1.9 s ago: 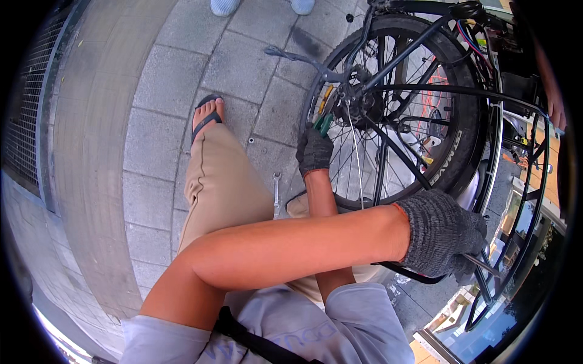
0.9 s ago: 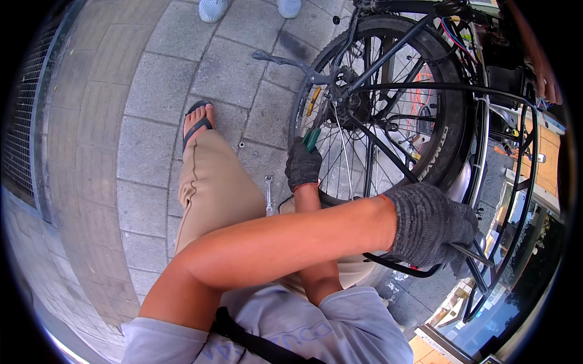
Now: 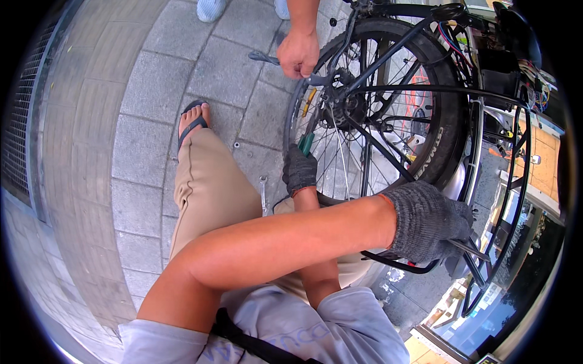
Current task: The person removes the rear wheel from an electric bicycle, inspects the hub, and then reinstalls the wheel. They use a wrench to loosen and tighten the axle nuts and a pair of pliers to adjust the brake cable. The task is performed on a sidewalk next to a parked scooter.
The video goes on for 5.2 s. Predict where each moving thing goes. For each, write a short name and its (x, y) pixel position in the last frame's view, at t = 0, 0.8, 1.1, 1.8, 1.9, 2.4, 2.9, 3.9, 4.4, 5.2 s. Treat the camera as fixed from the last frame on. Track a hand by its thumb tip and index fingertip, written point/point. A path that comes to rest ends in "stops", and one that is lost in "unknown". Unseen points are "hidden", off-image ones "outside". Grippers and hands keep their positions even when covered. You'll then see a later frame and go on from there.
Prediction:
green-handled pliers: (307, 139) hidden hidden hidden hidden hidden (247, 206) stops
green-handled screwdriver: (457, 244) (469, 246) (472, 242) (472, 242) (470, 240) (472, 238) (462, 203) hidden outside (464, 344)
black electric bicycle with rear rack: (422, 102) (445, 141) (450, 156) (442, 160) (442, 160) (443, 160) (449, 235) (405, 121) (414, 121) (429, 132)
left hand: (449, 248)/(460, 238) (459, 262)/(462, 232) (458, 252)/(461, 230) (461, 255)/(465, 232) (462, 256)/(465, 234) (458, 254)/(463, 236) (453, 233)/(449, 196) unknown
right hand: (291, 148)/(287, 149) (260, 204)/(258, 204) (253, 203)/(252, 203) (255, 205)/(254, 206) (255, 204)/(255, 206) (255, 205)/(255, 208) (316, 184)/(310, 183) (367, 163)/(360, 156) (353, 155)/(349, 149) (353, 173)/(353, 173)

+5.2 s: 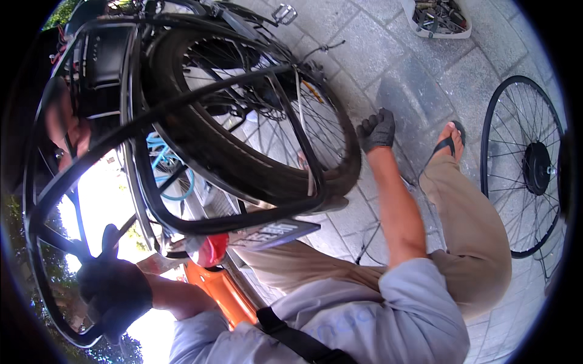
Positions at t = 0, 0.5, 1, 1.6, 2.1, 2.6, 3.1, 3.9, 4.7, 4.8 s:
green-handled screwdriver: (113, 330) (118, 330) (119, 317) (120, 300) (39, 230) (27, 239) (39, 238) (37, 244) (65, 255) (67, 256)
black electric bicycle with rear rack: (187, 100) (186, 122) (168, 251) (164, 237) (167, 132) (180, 98) (176, 108) (174, 108) (159, 181) (150, 189)
left hand: (78, 257)/(92, 292) (95, 280)/(99, 253) (74, 266)/(58, 220) (62, 284)/(40, 234) (272, 116)/(264, 107) (268, 110)/(263, 99) (273, 110)/(270, 98) (273, 109)/(270, 99) (333, 167)/(328, 155) (307, 154)/(307, 146)
right hand: (433, 54)/(429, 56) (391, 85)/(385, 93) outside/(473, 24) (74, 263)/(59, 227) (22, 183)/(23, 150) unknown

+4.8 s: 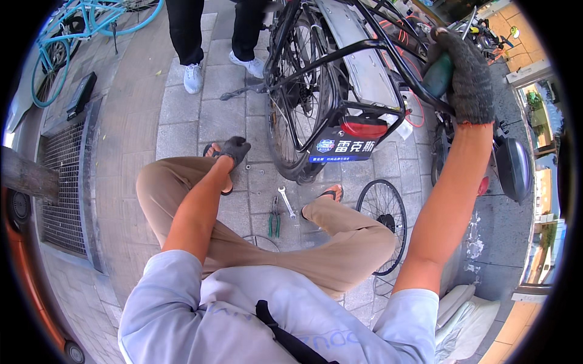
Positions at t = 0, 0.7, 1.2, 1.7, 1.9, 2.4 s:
green-handled screwdriver: (445, 66) (337, 196) (287, 211) hidden hidden hidden
black electric bicycle with rear rack: (337, 68) (322, 58) (333, 65) (334, 76) (335, 68) (347, 61)
left hand: (255, 148)/(251, 143) (283, 96)/(300, 105) (298, 112)/(296, 124) (287, 115)/(299, 120) (295, 108)/(306, 113) (298, 109)/(307, 113)
right hand: (447, 43)/(438, 45) (325, 193)/(329, 188) (284, 194)/(297, 184) (282, 184)/(287, 178) (289, 182)/(295, 173) (300, 191)/(305, 178)

